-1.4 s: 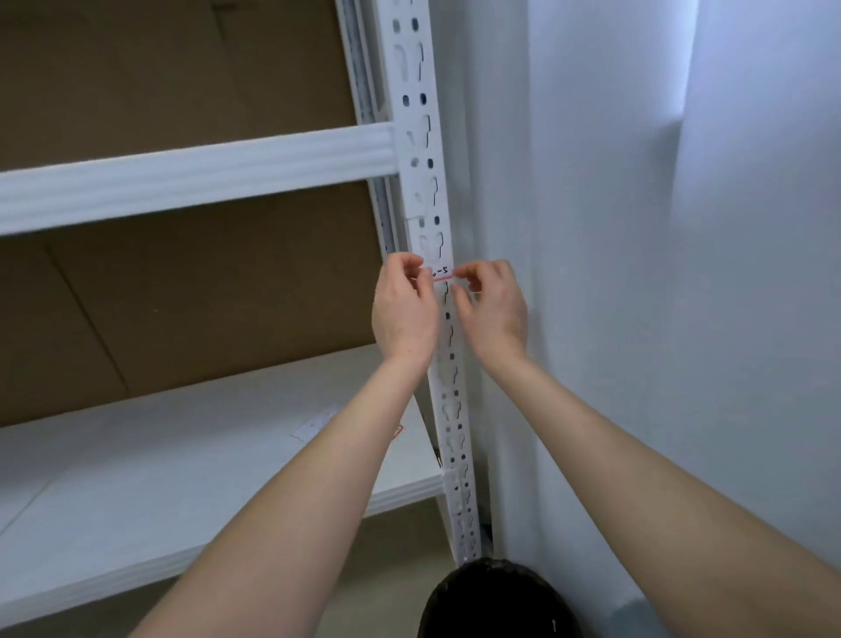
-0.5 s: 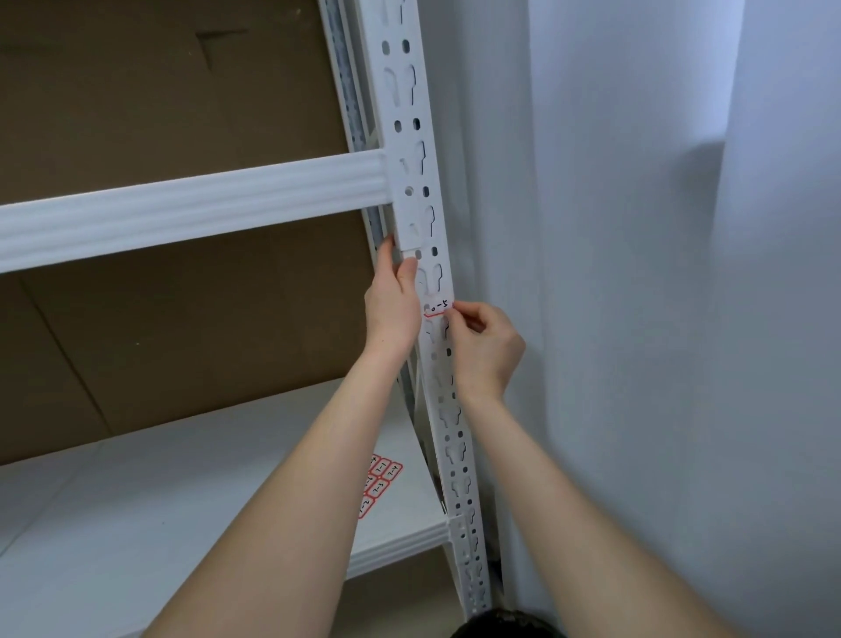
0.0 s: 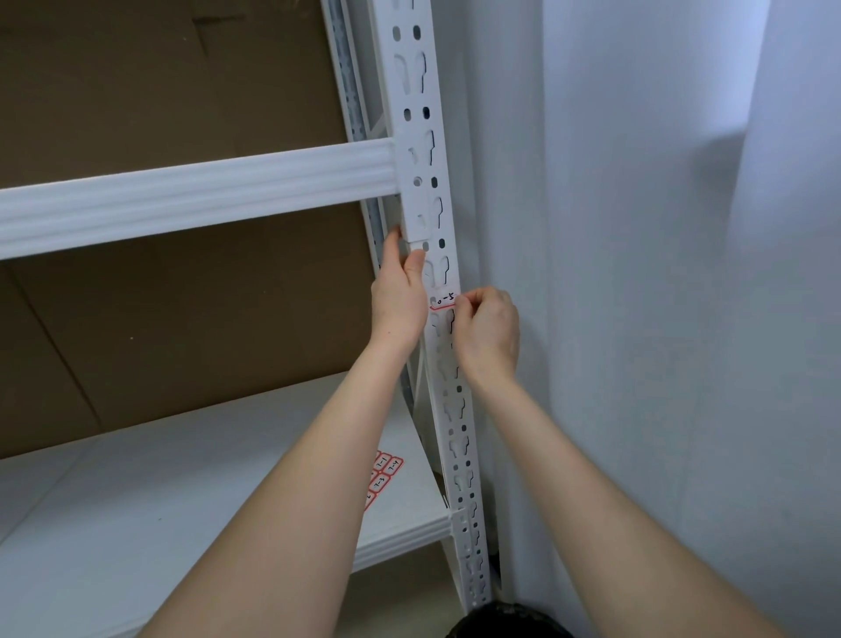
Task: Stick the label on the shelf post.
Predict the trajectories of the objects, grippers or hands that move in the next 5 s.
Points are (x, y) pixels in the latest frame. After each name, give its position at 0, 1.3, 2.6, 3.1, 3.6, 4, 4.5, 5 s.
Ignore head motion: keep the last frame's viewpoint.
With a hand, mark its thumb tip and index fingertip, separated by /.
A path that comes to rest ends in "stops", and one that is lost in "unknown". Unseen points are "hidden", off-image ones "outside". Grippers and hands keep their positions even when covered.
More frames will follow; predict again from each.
red and white label scrap: (444, 306) (442, 307) (452, 315) (449, 322) (439, 337) (457, 396) (463, 390) (460, 306)
left hand: (413, 247)/(400, 222) (412, 248)/(401, 223) (411, 299)/(413, 289) (435, 323)/(439, 324) (426, 331)/(439, 336) (451, 393)/(450, 384) (460, 388)/(466, 383) (431, 311)/(429, 291)
right hand: (470, 294)/(463, 302) (450, 304)/(446, 314) (467, 311)/(458, 324) (462, 317)/(459, 324) (440, 322)/(440, 329) (465, 395)/(461, 397) (464, 383)/(478, 375) (458, 304)/(464, 312)

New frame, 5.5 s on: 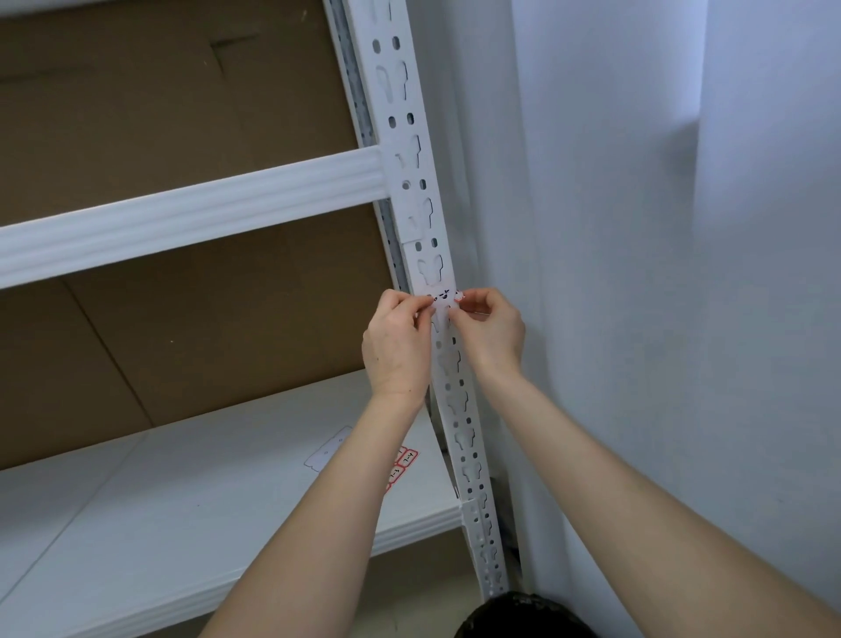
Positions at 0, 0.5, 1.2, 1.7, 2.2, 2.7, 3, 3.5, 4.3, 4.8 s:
red and white label scrap: (459, 297) (456, 299) (446, 301) (444, 302) (440, 302) (445, 303) hidden hidden (456, 312) (482, 427)
left hand: (427, 300)/(426, 298) (426, 298)/(420, 306) (404, 278)/(382, 256) (413, 276)/(404, 249) (414, 276)/(405, 248) (415, 275)/(407, 248) (415, 277)/(405, 249) (414, 277)/(405, 249) (412, 292)/(406, 260) (476, 431)/(485, 420)
right hand: (453, 306)/(457, 298) (455, 305)/(455, 298) (434, 301)/(441, 307) (434, 296)/(440, 307) (432, 297)/(439, 311) (444, 304)/(443, 310) (435, 297)/(437, 304) (435, 295)/(446, 299) (456, 314)/(449, 325) (485, 429)/(478, 445)

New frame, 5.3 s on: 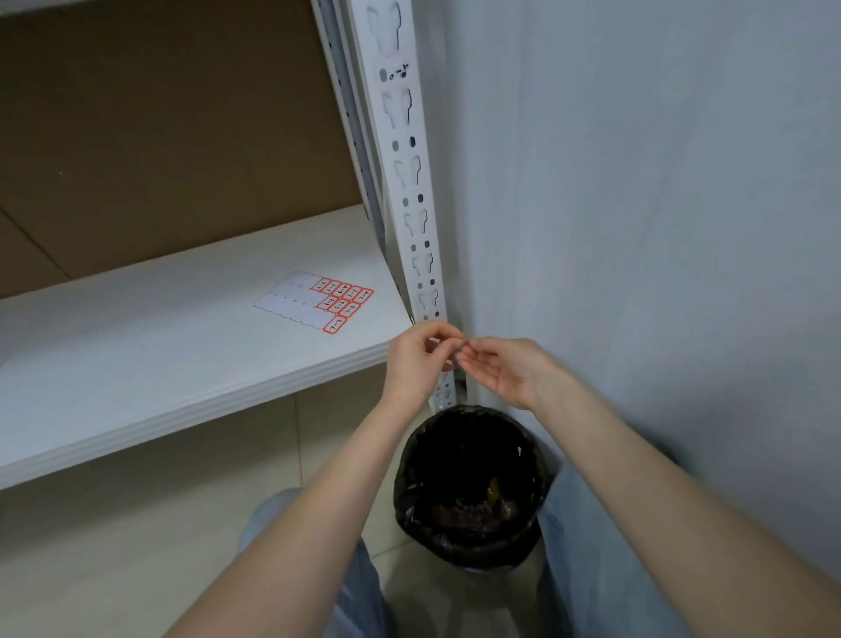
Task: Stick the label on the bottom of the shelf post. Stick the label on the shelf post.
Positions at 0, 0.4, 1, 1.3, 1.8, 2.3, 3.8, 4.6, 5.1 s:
red and white label scrap: (465, 342) (463, 372) (463, 381) (463, 387) (461, 400) hidden hidden hidden hidden
left hand: (455, 342)/(463, 340) (453, 371)/(466, 367) (460, 383)/(465, 376) (462, 387)/(458, 373) (450, 395)/(454, 386) (443, 376)/(446, 378) (363, 14)/outside stops
right hand: (467, 346)/(463, 347) (458, 372)/(459, 379) (461, 387)/(459, 383) (466, 392)/(465, 382) (471, 398)/(463, 399) (456, 371)/(465, 387) (414, 90)/(411, 65) (420, 78)/(410, 68) (413, 89)/(410, 72)

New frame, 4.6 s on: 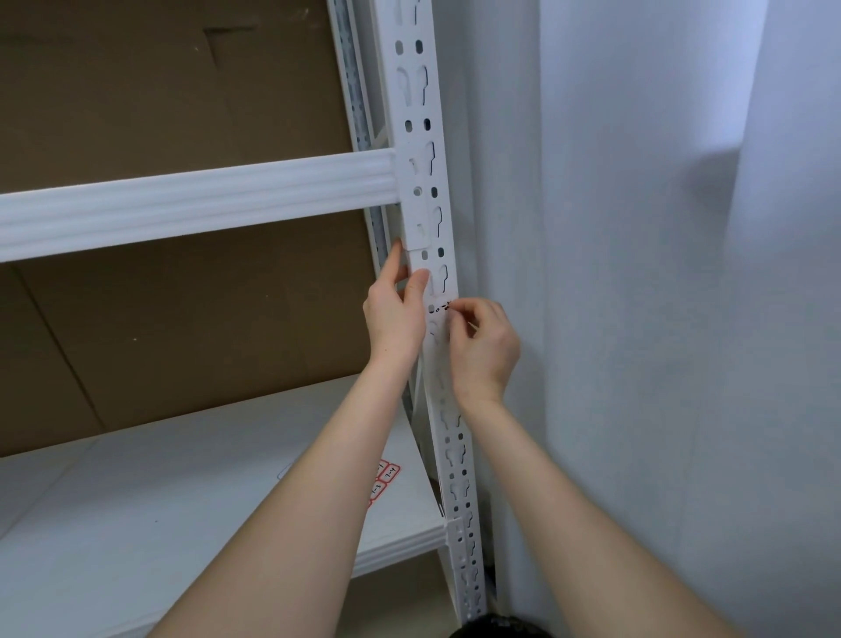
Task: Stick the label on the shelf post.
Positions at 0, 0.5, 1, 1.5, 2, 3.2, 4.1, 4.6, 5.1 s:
right hand: (460, 310)/(452, 302) (454, 317)/(452, 305) (461, 308)/(452, 303) (453, 310)/(447, 299) (457, 307)/(450, 296) (459, 310)/(450, 302) (459, 302)/(453, 306) (453, 311)/(451, 315) (452, 318)/(449, 321)

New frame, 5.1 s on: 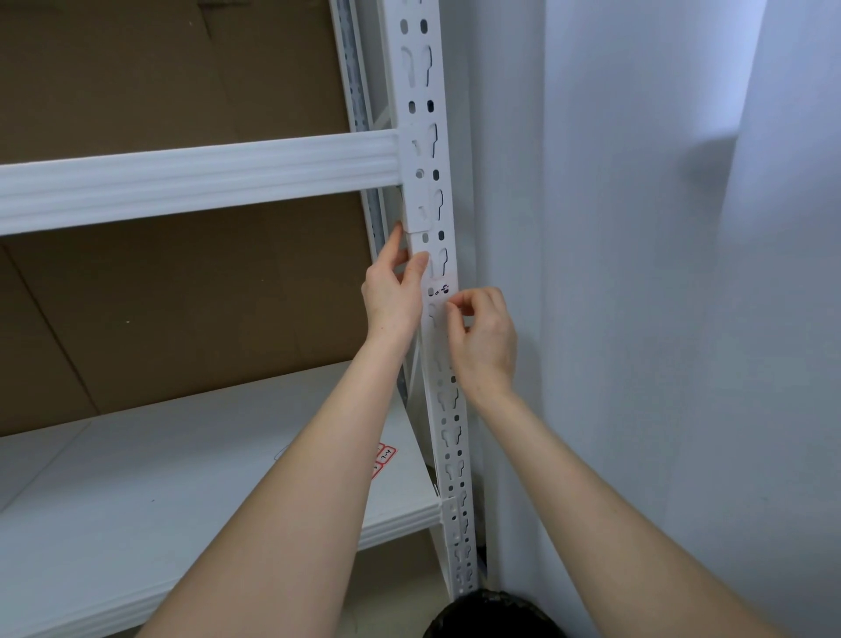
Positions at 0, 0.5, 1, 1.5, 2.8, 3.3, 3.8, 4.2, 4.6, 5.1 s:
left hand: (420, 255)/(401, 222) (420, 267)/(404, 229) (414, 295)/(424, 297) (422, 274)/(429, 283) (402, 289)/(412, 286) (403, 292)/(415, 290) (415, 287)/(414, 286) (423, 290)/(418, 286) stops
right hand: (451, 301)/(448, 304) (460, 281)/(450, 286) (454, 290)/(452, 289) (459, 271)/(454, 272) (425, 292)/(448, 281) (450, 300)/(446, 291) (457, 293)/(461, 278) (450, 304)/(448, 286) (454, 300)/(451, 292) (452, 295)/(449, 290)

